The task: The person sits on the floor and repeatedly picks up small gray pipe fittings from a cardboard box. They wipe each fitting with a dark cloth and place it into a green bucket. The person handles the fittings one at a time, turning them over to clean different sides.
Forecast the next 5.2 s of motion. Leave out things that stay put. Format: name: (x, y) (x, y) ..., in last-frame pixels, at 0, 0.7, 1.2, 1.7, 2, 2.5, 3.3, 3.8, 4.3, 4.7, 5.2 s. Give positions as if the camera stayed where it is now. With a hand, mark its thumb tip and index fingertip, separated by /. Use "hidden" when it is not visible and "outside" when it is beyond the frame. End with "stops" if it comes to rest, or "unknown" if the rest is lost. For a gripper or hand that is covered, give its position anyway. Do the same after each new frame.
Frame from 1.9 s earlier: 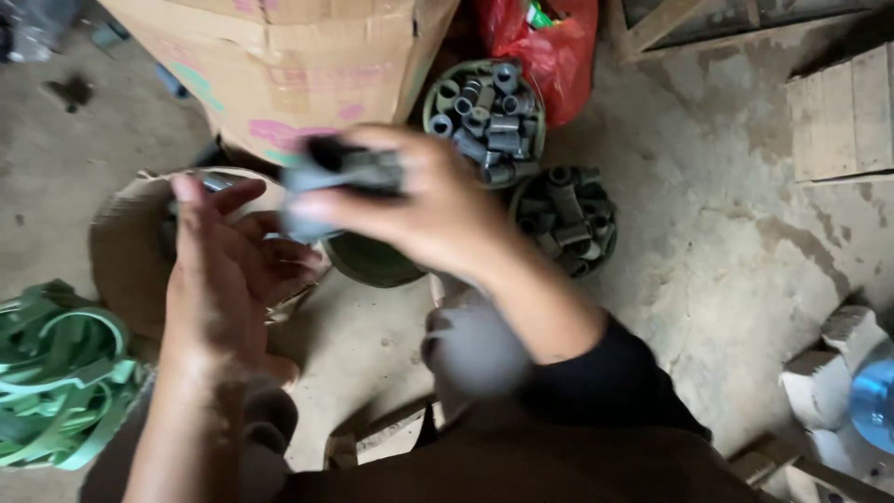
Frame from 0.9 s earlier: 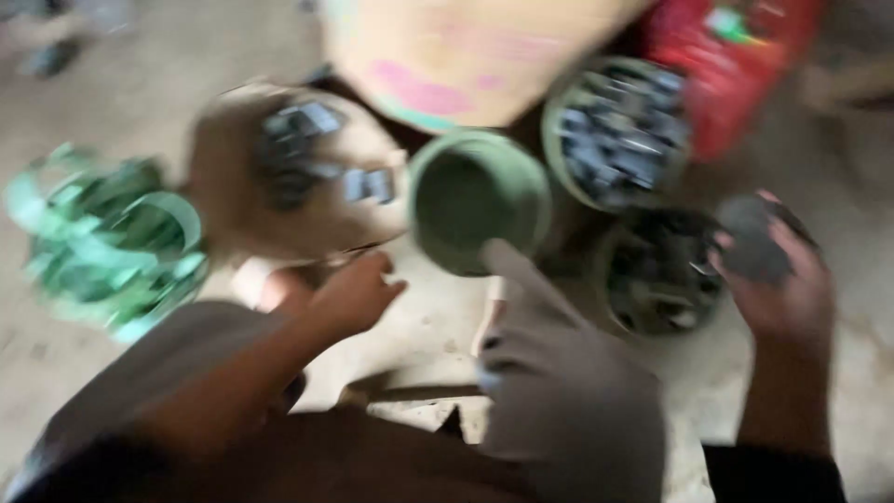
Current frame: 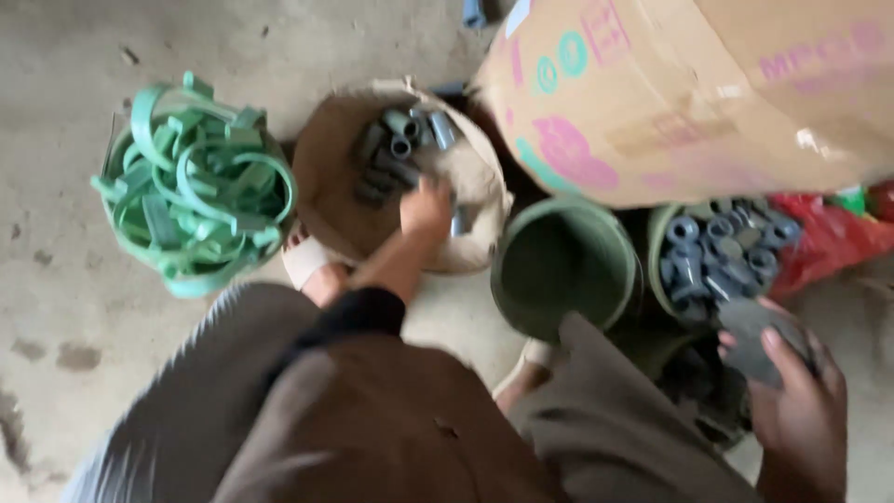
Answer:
dark gray cloth: (761, 342) (674, 422) (641, 361) (744, 456) (683, 430) (665, 376) (722, 368) (717, 456) (686, 376) (818, 409) (708, 308)
blue-gray pipe fitting: (432, 186) (660, 492) (652, 453) outside outside (696, 442) (695, 446) (659, 398) (646, 357) (776, 376) (680, 299)
left hand: (447, 205)/(445, 200) (660, 471)/(657, 392) (660, 484)/(607, 462) outside outside/(624, 478) outside/(627, 465) outside/(700, 471) (616, 358)/(620, 334) (599, 360)/(633, 265) (588, 386)/(614, 316) (579, 371)/(604, 318)
right hand: (767, 336)/(766, 308) (679, 464)/(698, 360) (658, 400)/(641, 313) (732, 499)/(651, 369) (622, 407)/(707, 344) (602, 392)/(675, 317) (746, 306)/(662, 354) (742, 431)/(760, 362) (625, 390)/(673, 328) (774, 391)/(789, 369) (689, 297)/(703, 322)

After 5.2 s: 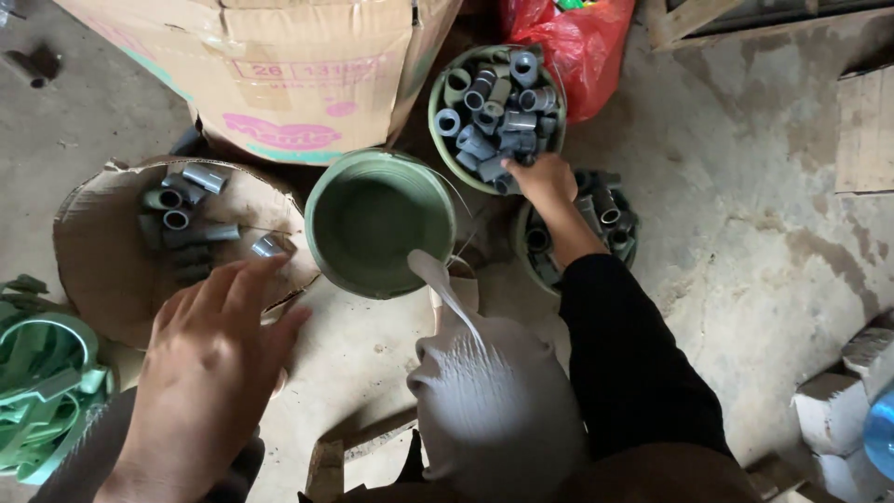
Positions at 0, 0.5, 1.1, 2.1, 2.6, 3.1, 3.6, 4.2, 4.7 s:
dark gray cloth: (524, 158) (518, 153) (461, 198) (290, 166) (138, 284) (236, 357) (180, 421) (251, 247) (143, 219)
blue-gray pipe fitting: (499, 166) (476, 169) (433, 174) hidden hidden hidden hidden hidden hidden
gray threaded pipe fitting: (268, 249) (268, 249) (268, 240) (144, 235) (39, 358) (196, 396) (186, 460) (172, 268) (174, 327)
left hand: (300, 316)/(277, 262) (377, 360)/(363, 329) (298, 255)/(300, 233) (45, 192)/(119, 245) (24, 374)/(109, 373) (31, 408)/(144, 374) (89, 417)/(171, 383) (259, 322)/(141, 241) (230, 328)/(176, 286)
right hand: (500, 160)/(534, 171) (488, 147)/(500, 143) (451, 183)/(444, 174) (313, 143)/(250, 32) (161, 319)/(153, 276) (247, 240)/(202, 304) (207, 327)/(120, 336) (228, 188)/(155, 141) (154, 214)/(131, 220)

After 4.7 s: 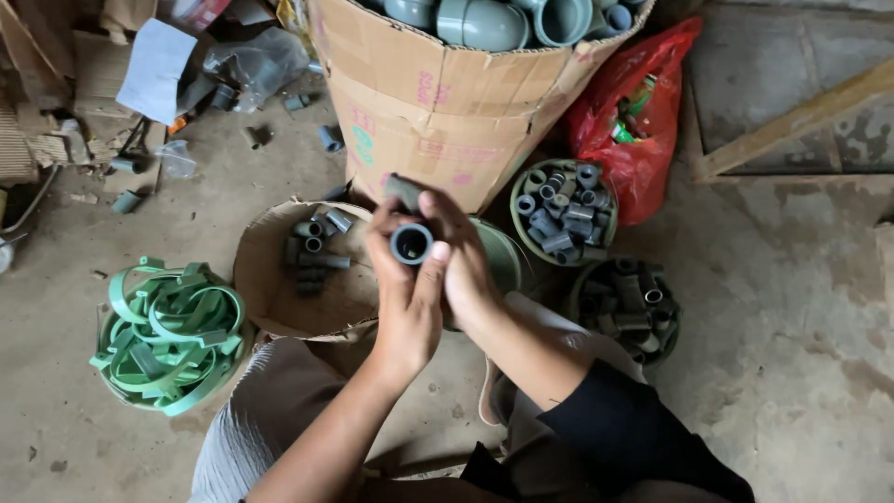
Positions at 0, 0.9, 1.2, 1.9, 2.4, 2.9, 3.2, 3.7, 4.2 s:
dark gray cloth: (405, 191) (425, 242) (445, 225) (612, 240) (642, 233) (557, 229) (571, 237) (564, 248) (528, 203)
gray threaded pipe fitting: (411, 243) (402, 227) (412, 221) (593, 245) (590, 240) hidden hidden hidden hidden
green-gray threaded pipe fitting: (307, 289) (307, 289) (307, 289) (307, 289) (307, 289) (307, 289) (305, 285) (309, 291) (400, 243)
left hand: (439, 247)/(412, 225) (414, 236)/(388, 215) (412, 239)/(369, 174) (433, 334)/(425, 278) (446, 364)/(441, 314) (389, 339)/(391, 338) (319, 303)/(316, 292) (324, 298)/(322, 298) (406, 238)/(408, 244)
right hand: (418, 187)/(393, 194) (408, 236)/(403, 222) (410, 240)/(427, 215) (590, 237)/(607, 241) (643, 209)/(637, 213) (565, 203)/(548, 198) (579, 214)/(558, 212) (567, 239)/(552, 226) (537, 184)/(515, 184)

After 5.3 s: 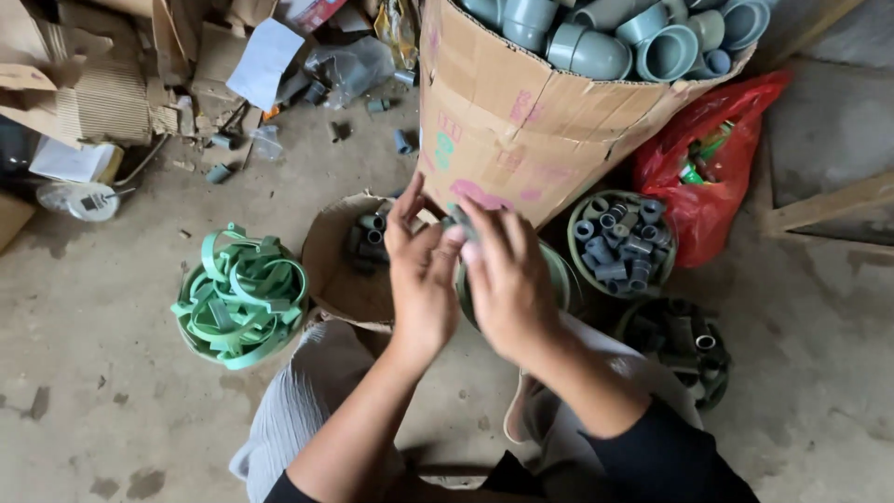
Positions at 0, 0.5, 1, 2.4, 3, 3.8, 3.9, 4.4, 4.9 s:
dark gray cloth: (464, 224) (501, 249) (507, 252) (544, 248) (514, 250) (535, 231) (557, 220) (640, 247) (651, 259)
green-gray threaded pipe fitting: (450, 228) (482, 239) (489, 243) (485, 221) (502, 264) (489, 258) (479, 252) (606, 242) hidden
left hand: (457, 234)/(457, 251) (485, 240)/(481, 262) (490, 251)/(491, 256) (484, 238)/(452, 205) (478, 251)/(479, 231) (467, 248)/(501, 255) (466, 241)/(499, 247) (493, 275)/(491, 282) (496, 327)/(484, 321)
right hand: (471, 242)/(462, 209) (503, 239)/(483, 224) (483, 275)/(493, 235) (519, 219)/(526, 239) (515, 218)/(502, 211) (548, 197)/(553, 216) (558, 190)/(554, 208) (607, 226)/(620, 238) (649, 239)/(645, 246)

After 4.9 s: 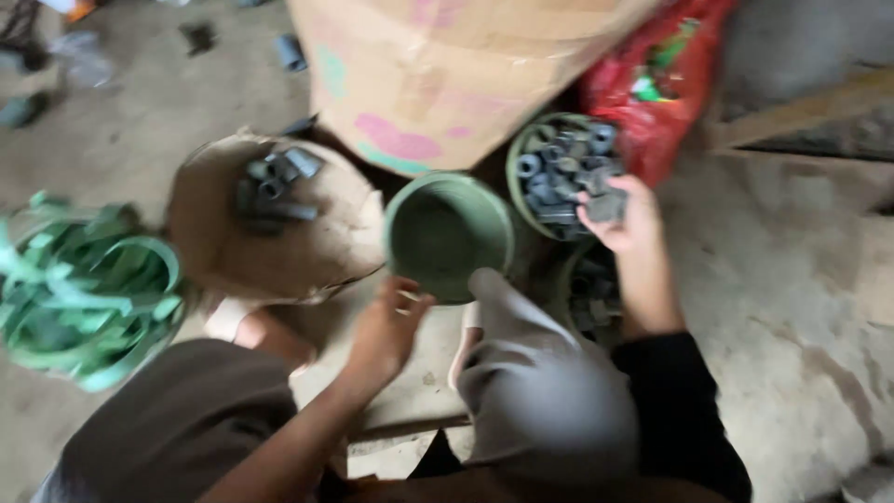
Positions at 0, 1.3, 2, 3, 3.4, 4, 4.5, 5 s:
dark gray cloth: (605, 200) (531, 234) (530, 207) (373, 224) (386, 231) (438, 271) (399, 225) (406, 232)
dark gray pipe coupling: hidden hidden (366, 202) (332, 214) (339, 205) (413, 261) (365, 223) (377, 163)
left hand: (430, 302)/(417, 291) (318, 194)/(317, 159) (365, 200)/(354, 201) (277, 260)/(321, 254) (287, 224)/(323, 227) (357, 242)/(382, 259) (361, 238)/(355, 247) (320, 177)/(351, 176)
right hand: (604, 176)/(598, 184) (531, 226)/(517, 218) (531, 189)/(512, 189) (387, 210)/(376, 167) (392, 184)/(376, 168) (412, 184)/(380, 234) (342, 257)/(338, 199) (389, 172)/(379, 161)

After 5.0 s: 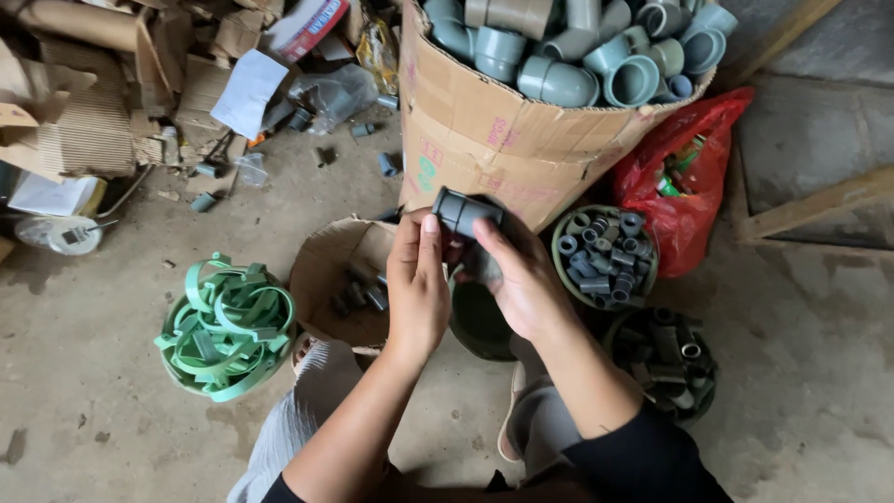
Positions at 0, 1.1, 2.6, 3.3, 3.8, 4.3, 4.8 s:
dark gray cloth: (482, 260) (465, 219) (624, 241) (644, 261) (615, 284) (600, 282) (534, 202)
dark gray pipe coupling: (467, 215) (444, 228) (605, 253) hidden hidden hidden hidden
small gray pipe fitting: hidden hidden hidden hidden hidden (330, 323) (506, 199)
left hand: (433, 222)/(449, 223) (475, 251)/(418, 185) (482, 279)/(460, 248) (512, 445)/(509, 410) (378, 310)/(373, 297) (350, 323)/(338, 316) (482, 203)/(493, 206)
right hand: (474, 219)/(466, 216) (456, 233)/(445, 211) (600, 244)/(621, 236) (651, 238)/(640, 239) (613, 278)/(605, 264) (598, 277)/(591, 265) (533, 200)/(528, 181)

